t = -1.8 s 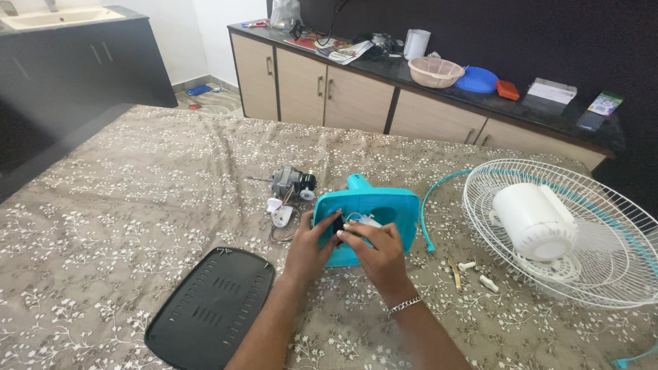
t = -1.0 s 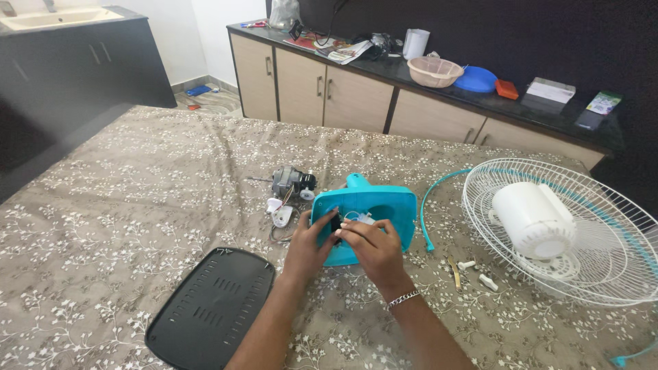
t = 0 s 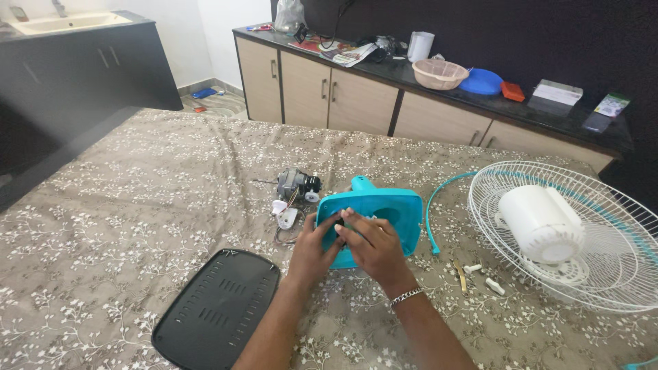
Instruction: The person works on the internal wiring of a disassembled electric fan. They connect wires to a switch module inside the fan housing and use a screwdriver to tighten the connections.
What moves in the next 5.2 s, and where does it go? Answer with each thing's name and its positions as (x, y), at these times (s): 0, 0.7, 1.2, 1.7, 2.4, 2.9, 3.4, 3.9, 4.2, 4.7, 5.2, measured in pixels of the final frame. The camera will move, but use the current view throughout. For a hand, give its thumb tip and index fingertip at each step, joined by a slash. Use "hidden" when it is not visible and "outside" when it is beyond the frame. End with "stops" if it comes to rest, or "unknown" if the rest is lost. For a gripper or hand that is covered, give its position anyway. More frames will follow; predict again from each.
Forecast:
green-handled screwdriver: (349, 237) (349, 242) (355, 231) (368, 267) hidden hidden (384, 298) stops
small metal screw: hidden hidden hidden hidden (273, 267) (310, 248) (343, 244) (346, 245) stops
left hand: (343, 239)/(340, 212) (334, 242)/(337, 210) (339, 239)/(335, 209) (302, 218)/(290, 214) (270, 271)/(265, 267) (309, 250)/(306, 246) (338, 247)/(330, 239) (330, 238)/(318, 223) (335, 230)/(331, 218) stops
right hand: (351, 237)/(341, 227) (336, 249)/(335, 246) (346, 235)/(361, 229) (358, 272)/(358, 262) (344, 278)/(350, 272) (343, 261)/(336, 254) (359, 258)/(353, 253) (368, 286)/(364, 283) (367, 273)/(364, 273) (350, 251)/(350, 247) (351, 249)/(349, 246)

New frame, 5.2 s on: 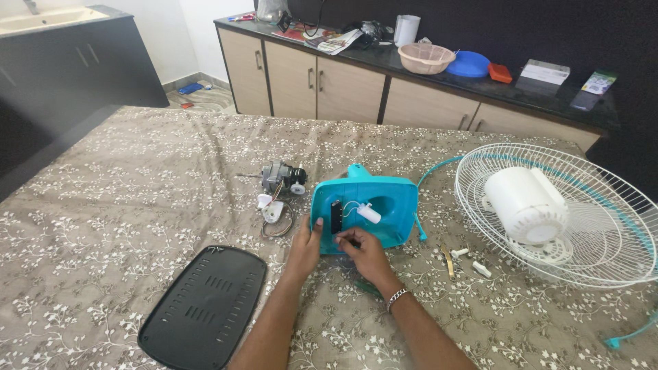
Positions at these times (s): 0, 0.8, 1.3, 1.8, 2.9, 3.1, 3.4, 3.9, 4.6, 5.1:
left hand: (319, 220)/(318, 216) (322, 232)/(314, 221) stops
right hand: (340, 241)/(338, 239) (341, 239)/(340, 236) (341, 240)/(342, 235) (342, 239)/(342, 237) (345, 231)/(347, 243) (347, 234)/(349, 240) (339, 256)/(342, 244) (342, 256)/(348, 250) (343, 247)/(348, 243) (343, 249)/(346, 244)

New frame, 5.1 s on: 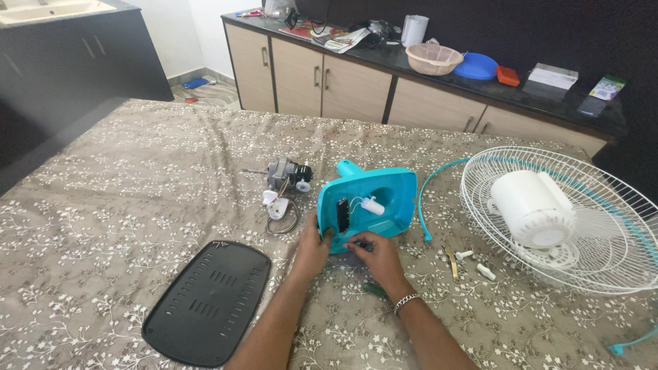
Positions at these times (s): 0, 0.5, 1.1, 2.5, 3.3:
left hand: (331, 229)/(323, 214) (337, 233)/(328, 215) (338, 233)/(328, 217) (338, 235)/(328, 217) (348, 245)/(347, 232)

